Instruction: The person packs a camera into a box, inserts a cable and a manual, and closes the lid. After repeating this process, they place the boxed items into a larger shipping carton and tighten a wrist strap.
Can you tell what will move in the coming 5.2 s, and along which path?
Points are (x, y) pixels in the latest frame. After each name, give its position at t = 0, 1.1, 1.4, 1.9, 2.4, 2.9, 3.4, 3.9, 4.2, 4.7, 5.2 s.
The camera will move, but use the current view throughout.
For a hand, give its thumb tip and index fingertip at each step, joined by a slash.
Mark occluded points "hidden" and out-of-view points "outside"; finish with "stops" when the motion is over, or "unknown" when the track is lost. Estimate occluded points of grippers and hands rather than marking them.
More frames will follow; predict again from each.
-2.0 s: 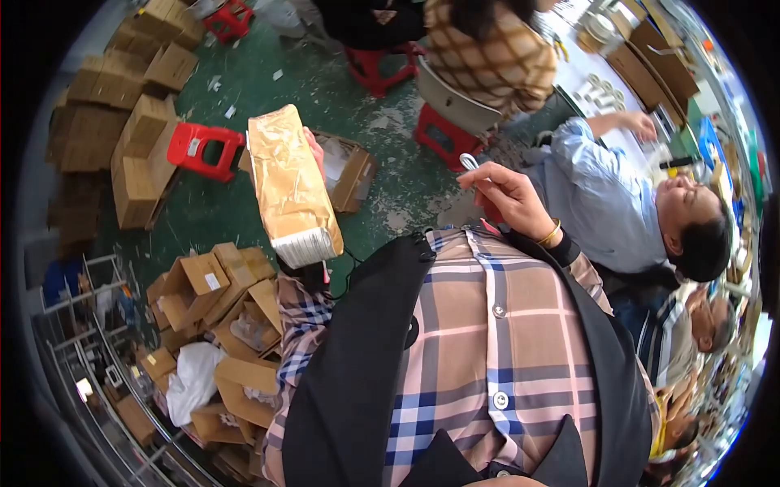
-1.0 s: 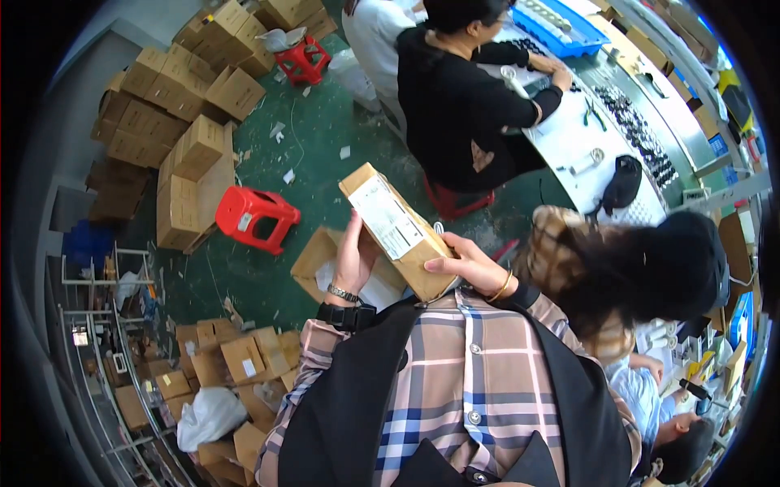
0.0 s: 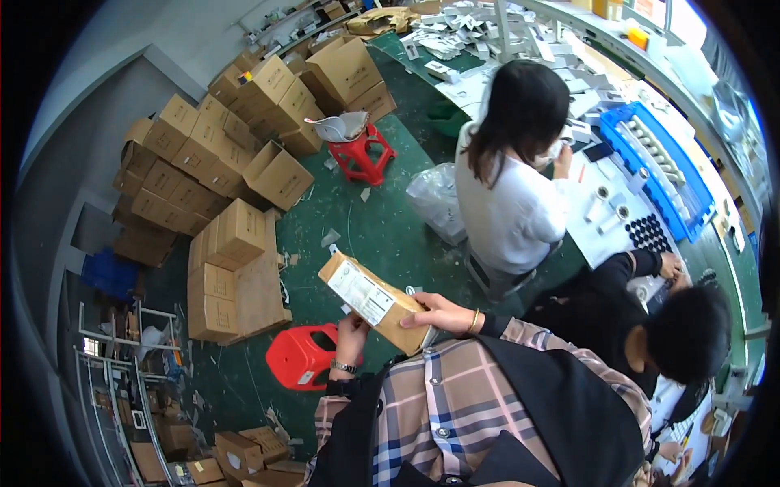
brown paper-wrapped pack with label: (375, 303) (336, 118) (349, 76) (386, 57) (405, 55) (398, 35) stops
coiled white cable: (411, 291) (353, 108) (391, 67) (435, 61) (432, 55) (451, 70) (448, 76) (455, 72) (452, 72) hidden hidden
left hand: (366, 316)/(369, 312) (329, 110)/(339, 114) (348, 70)/(353, 72) (388, 50)/(389, 53) (403, 56)/(402, 58) (415, 20)/(415, 20) (441, 84)/(452, 76) stops
right hand: (403, 317)/(401, 305) (339, 113)/(348, 117) (387, 70)/(391, 67) (431, 61)/(436, 64) (431, 52)/(437, 55) (449, 70)/(455, 71) (449, 77)/(451, 78) (456, 73)/(459, 73) (452, 73)/(455, 73) stops

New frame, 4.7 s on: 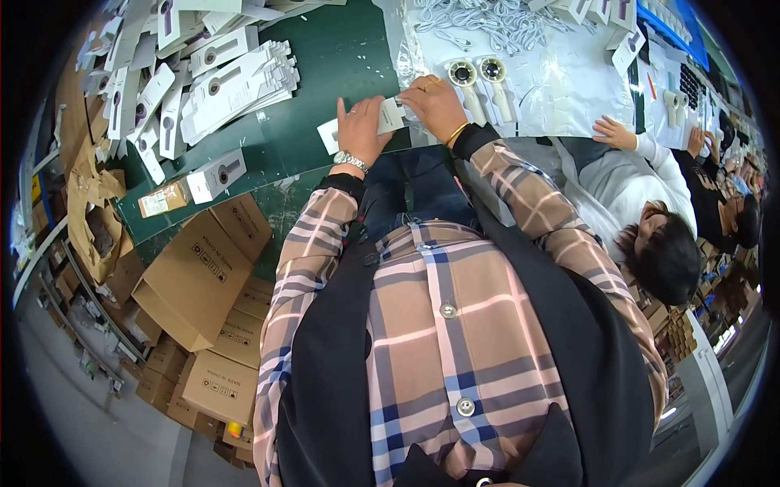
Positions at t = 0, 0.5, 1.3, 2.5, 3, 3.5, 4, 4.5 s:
handheld device in clear tray: (408, 112) (407, 110) (404, 108) (358, 128) (351, 139) hidden hidden hidden
left hand: (389, 131)/(384, 99) (389, 130)/(381, 99) (391, 129)/(385, 99) (345, 127)/(346, 100) (331, 129)/(343, 100) (355, 138)/(355, 121) (355, 138)/(357, 128) (343, 150)/(359, 124)
right hand: (409, 105)/(405, 102) (407, 104)/(405, 102) (410, 103)/(411, 98) (360, 124)/(374, 103) (369, 133)/(370, 107) (361, 156)/(361, 137) (365, 160)/(365, 144) (374, 153)/(370, 146)

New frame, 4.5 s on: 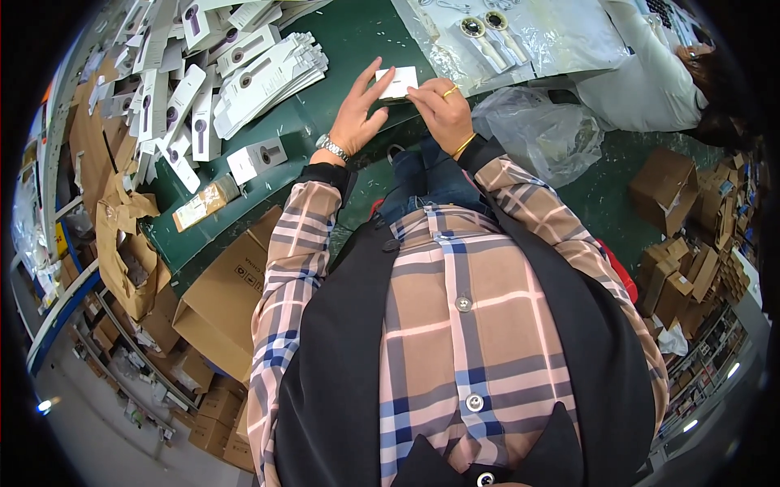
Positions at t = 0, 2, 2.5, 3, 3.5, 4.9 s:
white product box: (396, 84) (391, 76) (396, 81) (397, 79) (416, 121) (270, 130)
left hand: (384, 105)/(396, 73) (401, 97)/(385, 59) (403, 101)/(390, 64) (401, 99)/(387, 61) (405, 114)/(394, 77) (272, 127)/(243, 116)
right hand: (415, 99)/(411, 89) (401, 88)/(409, 75) (411, 92)/(420, 85) (415, 87)/(417, 71) (423, 93)/(414, 82) (375, 31)/(380, 19)

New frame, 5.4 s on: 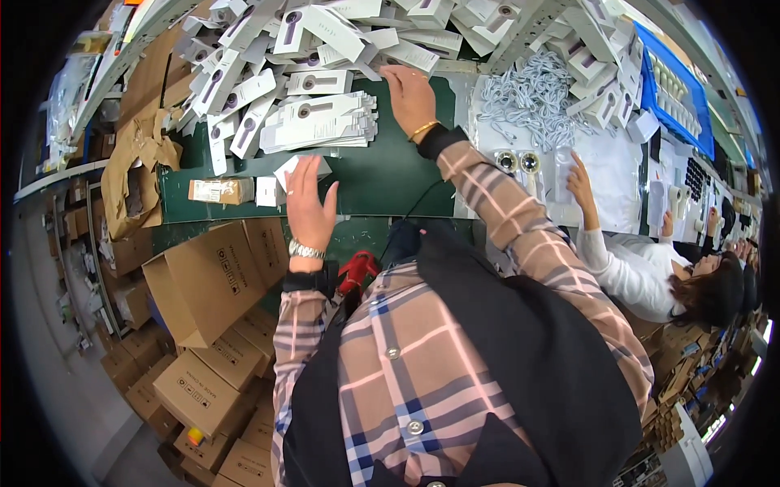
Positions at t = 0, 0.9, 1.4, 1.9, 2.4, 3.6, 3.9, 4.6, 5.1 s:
white product box: hidden (404, 184) (391, 176) (387, 183) (418, 186) (390, 186) stops
handheld device in clear tray: (507, 168) (507, 168) (480, 177) (463, 181) (468, 189) (433, 178) (434, 176) (437, 178) (430, 180)
left hand: (336, 182)/(323, 159) (393, 192)/(401, 162) (384, 195)/(380, 165) (381, 204)/(371, 175) (403, 210)/(405, 175) (412, 200)/(417, 165) stops
right hand: (374, 83)/(382, 72) (478, 196)/(484, 191) (481, 200)/(485, 183) (482, 190)/(473, 164) (471, 207)/(467, 174) (489, 142)/(490, 137) (443, 187)/(439, 179) (444, 170)/(443, 164) (430, 173)/(428, 170)

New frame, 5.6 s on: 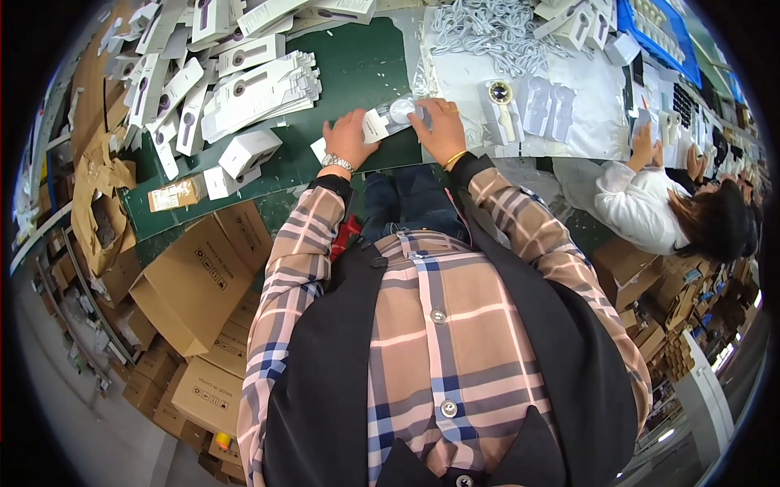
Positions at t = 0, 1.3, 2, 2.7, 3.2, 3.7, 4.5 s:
white product box: (350, 136) (380, 118) (379, 122) (383, 120) (386, 192) stops
left hand: (378, 144)/(366, 112) (380, 121)/(379, 98) (368, 124)/(387, 101) (385, 134)/(392, 99) (388, 176)/(384, 138) stops
right hand: (411, 113)/(412, 103) (391, 115)/(395, 95) (394, 135)/(396, 121) (392, 136)/(393, 124) (390, 162)/(391, 159) (393, 165)/(392, 160) (395, 159)/(391, 151)

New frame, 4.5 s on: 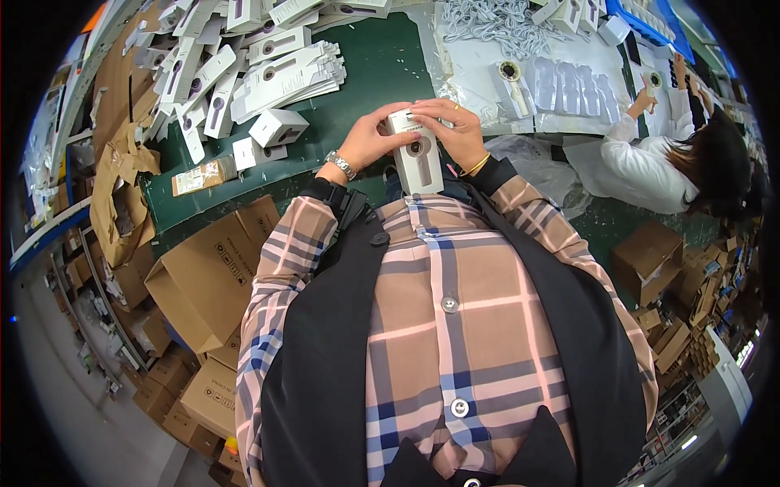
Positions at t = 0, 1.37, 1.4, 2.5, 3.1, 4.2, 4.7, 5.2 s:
white product box: (416, 152) (411, 146) (411, 145) (265, 132) stops
white product box: hidden hidden hidden (366, 5) (389, 46) (372, 110) (384, 117) (413, 119)
white product box: hidden hidden hidden hidden (411, 39) (379, 35) stops
handheld device in clear tray: (514, 89) (514, 89) (514, 89) (514, 89) (514, 89) (477, 94) (450, 96) (456, 106)
left hand: (417, 137)/(410, 109) (417, 136)/(405, 103) (416, 134)/(403, 101) (315, 140)/(298, 126) (371, 102)/(356, 92) (369, 137)/(351, 104) (379, 144)/(366, 111) (394, 141)/(391, 104)
right hand: (419, 120)/(415, 112) (413, 112)/(411, 108) (412, 112)/(409, 107) (381, 18)/(397, 3) (422, 66)/(429, 63) (484, 93)/(480, 75) (472, 107)/(461, 78) (444, 116)/(442, 87)

